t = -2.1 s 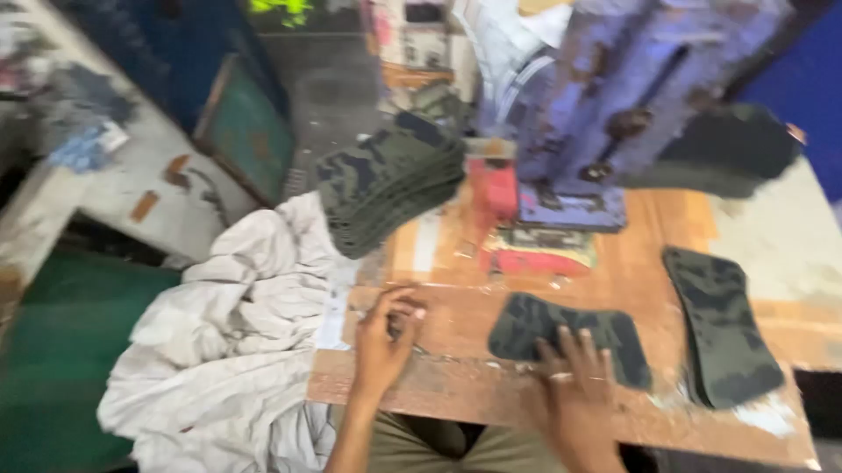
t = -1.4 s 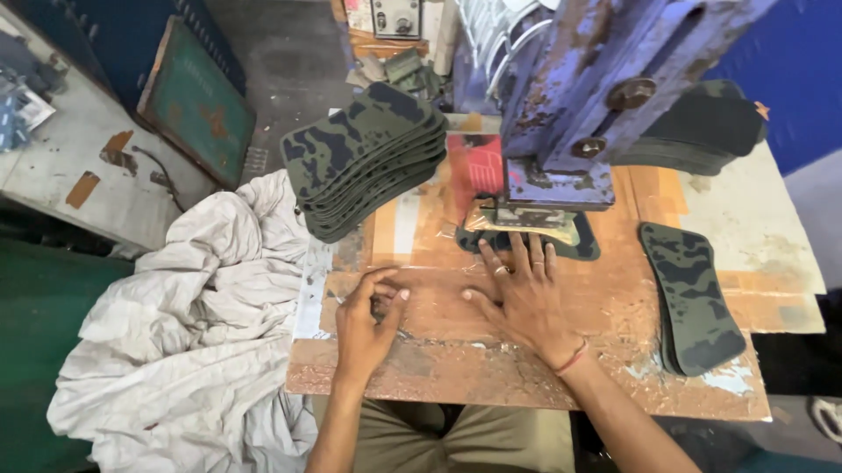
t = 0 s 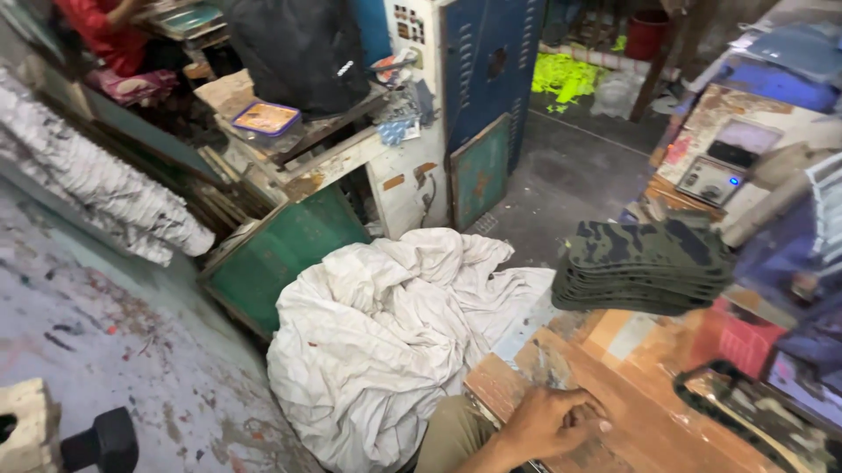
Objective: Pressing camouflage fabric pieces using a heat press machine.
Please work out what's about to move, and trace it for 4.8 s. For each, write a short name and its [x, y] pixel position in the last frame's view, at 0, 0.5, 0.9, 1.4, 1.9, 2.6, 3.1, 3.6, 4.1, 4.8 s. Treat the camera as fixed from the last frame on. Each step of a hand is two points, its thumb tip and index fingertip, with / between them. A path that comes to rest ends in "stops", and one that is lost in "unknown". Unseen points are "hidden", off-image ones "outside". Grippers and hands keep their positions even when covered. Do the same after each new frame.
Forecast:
camouflage fabric piece: [756, 420] [756, 420] [756, 420] [774, 437] [600, 436] [601, 414] [617, 305] [656, 263] stops
camouflage fabric piece: hidden hidden hidden outside outside [788, 446] [788, 446] [788, 446] [803, 469] [577, 422]
camouflage fabric piece: hidden hidden hidden hidden outside outside outside outside outside [797, 466]
left hand: [605, 429]/[598, 416] [607, 431]/[599, 419] [672, 406]/[656, 395] [693, 443]/[696, 416] [543, 416]/[538, 415] [555, 401]/[554, 386] [565, 302]/[546, 289] [604, 299]/[601, 266] [705, 418]/[702, 396] [525, 404]/[525, 402]

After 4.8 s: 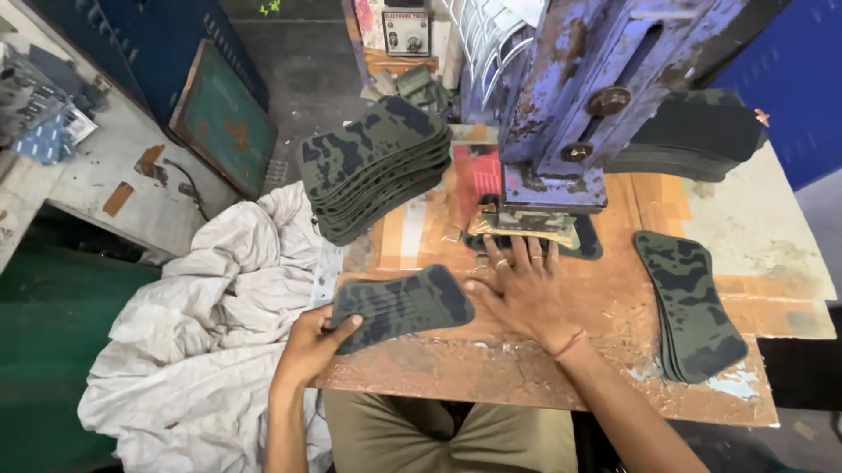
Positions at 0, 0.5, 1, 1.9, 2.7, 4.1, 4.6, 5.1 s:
camouflage fabric piece: [401, 306] [404, 292] [389, 278] [371, 127] [371, 127] hidden hidden hidden
camouflage fabric piece: [533, 236] [523, 227] [523, 227] [523, 227] [410, 291] [368, 130] [380, 137] [380, 137]
camouflage fabric piece: [691, 302] [691, 302] [691, 302] [549, 323] [565, 304] [534, 238] [534, 238] [541, 233]
camouflage fabric piece: hidden hidden hidden [688, 297] [688, 297] [684, 298] [677, 299] [562, 318]
left hand: [358, 322]/[360, 318] [363, 303]/[361, 304] [340, 282]/[341, 274] [447, 257]/[428, 224] [361, 330]/[362, 310] [329, 160]/[322, 144] [415, 281]/[406, 255] [469, 243]/[451, 211]
right hand: [471, 289]/[490, 239] [496, 338]/[501, 293] unknown

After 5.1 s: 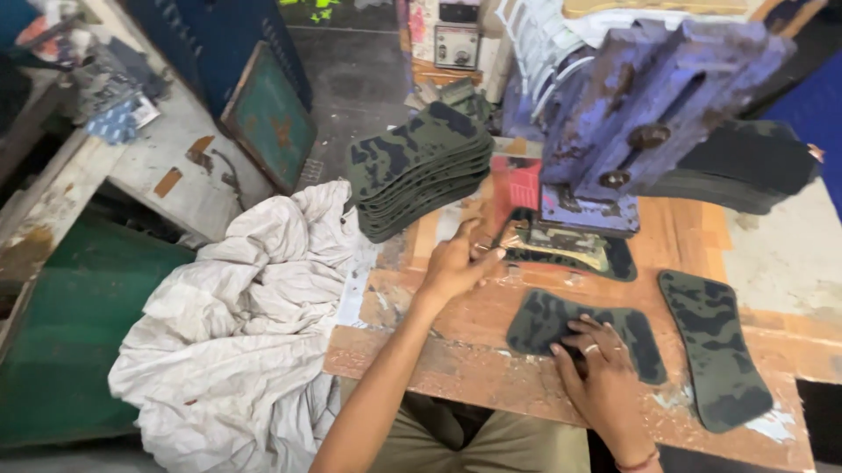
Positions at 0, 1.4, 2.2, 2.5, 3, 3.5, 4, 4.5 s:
camouflage fabric piece: [568, 248] [415, 314] [372, 135] [413, 148] [413, 148] [413, 148] [413, 148] hidden
camouflage fabric piece: [585, 334] [583, 253] [583, 253] [583, 253] [574, 249] [431, 313] [432, 310] [399, 133]
camouflage fabric piece: [714, 348] [714, 348] [713, 336] [597, 350] [583, 329] [582, 288] [557, 255] [554, 257]
left hand: [495, 253]/[479, 221] [379, 316]/[381, 309] [356, 142]/[337, 115] [443, 259]/[426, 220] [510, 251]/[505, 228] [379, 331]/[381, 320] [387, 321]/[390, 314] [356, 161]/[339, 128]
right hand: [557, 349]/[568, 340] [514, 386]/[534, 342] [705, 332]/[714, 326] [568, 370]/[583, 352] [547, 351]/[562, 329] [511, 355]/[534, 298] [494, 307]/[512, 264] [530, 375]/[539, 337]

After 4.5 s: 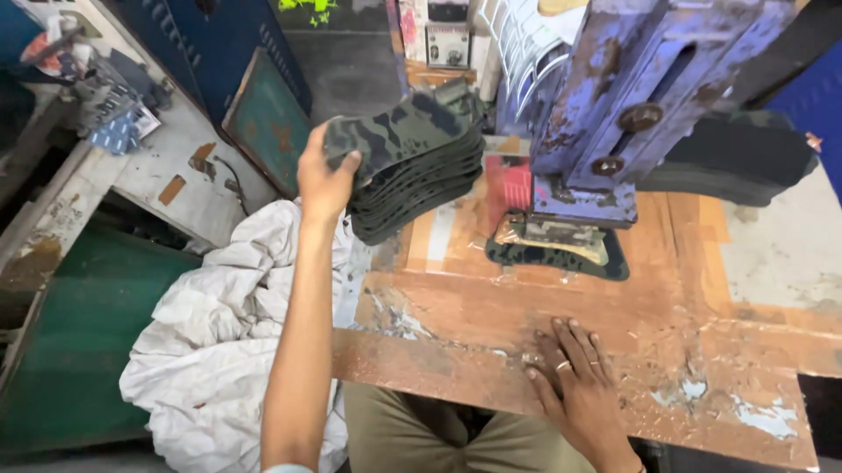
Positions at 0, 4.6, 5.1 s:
camouflage fabric piece: [399, 129] [424, 157] [424, 157]
dark fabric piece: [737, 145] outside outside
right hand: [534, 372]/[543, 334] outside outside

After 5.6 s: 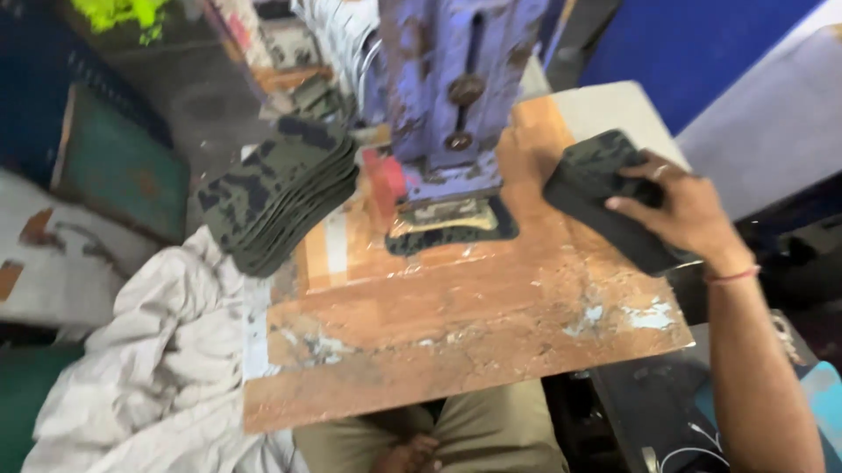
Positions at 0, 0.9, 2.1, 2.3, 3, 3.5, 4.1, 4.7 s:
camouflage fabric piece: [451, 229] [451, 229] [451, 229] [445, 229] [330, 340] [329, 335] [233, 169] [254, 178]
camouflage fabric piece: [625, 177] [555, 254] [475, 307] [476, 307] [438, 238] stops
camouflage fabric piece: hidden [621, 200] [621, 200] [621, 200] [621, 200] [621, 200] [621, 192] [512, 307]
right hand: [611, 207]/[624, 173] [554, 280]/[554, 263] [455, 342]/[463, 314] [456, 344]/[463, 314] [387, 304]/[394, 250] [437, 361]/[434, 314] [596, 218]/[648, 173] [509, 337]/[507, 299]

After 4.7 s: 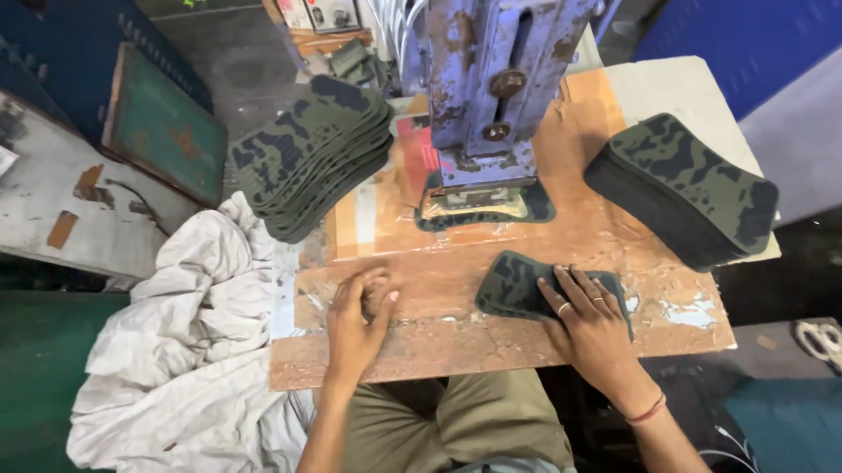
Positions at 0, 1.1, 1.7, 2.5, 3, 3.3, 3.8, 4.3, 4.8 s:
camouflage fabric piece: [485, 208] [355, 317] [372, 305] [292, 172] [303, 138] stops
camouflage fabric piece: [550, 292] [507, 271] [472, 211] [485, 209] [485, 209] [485, 209] [488, 202] [358, 307] [364, 309]
camouflage fabric piece: [695, 177] [695, 177] [695, 177] [695, 177] [582, 266] [509, 281] [505, 282] [499, 254] [477, 214]
left hand: [388, 291]/[375, 268] [308, 354]/[311, 341] [333, 323]/[334, 319] [258, 208]/[246, 211] [349, 272]/[337, 255] [386, 278]/[367, 250] [437, 218]/[432, 198] [317, 341]/[319, 333] [330, 325]/[330, 324]
right hand: [543, 322]/[545, 283] [460, 363]/[469, 297] [422, 283]/[432, 235] [590, 271]/[608, 224] [590, 293]/[584, 262] [487, 319]/[496, 282] [474, 326]/[483, 286] [449, 338]/[456, 276] [431, 284]/[437, 238]

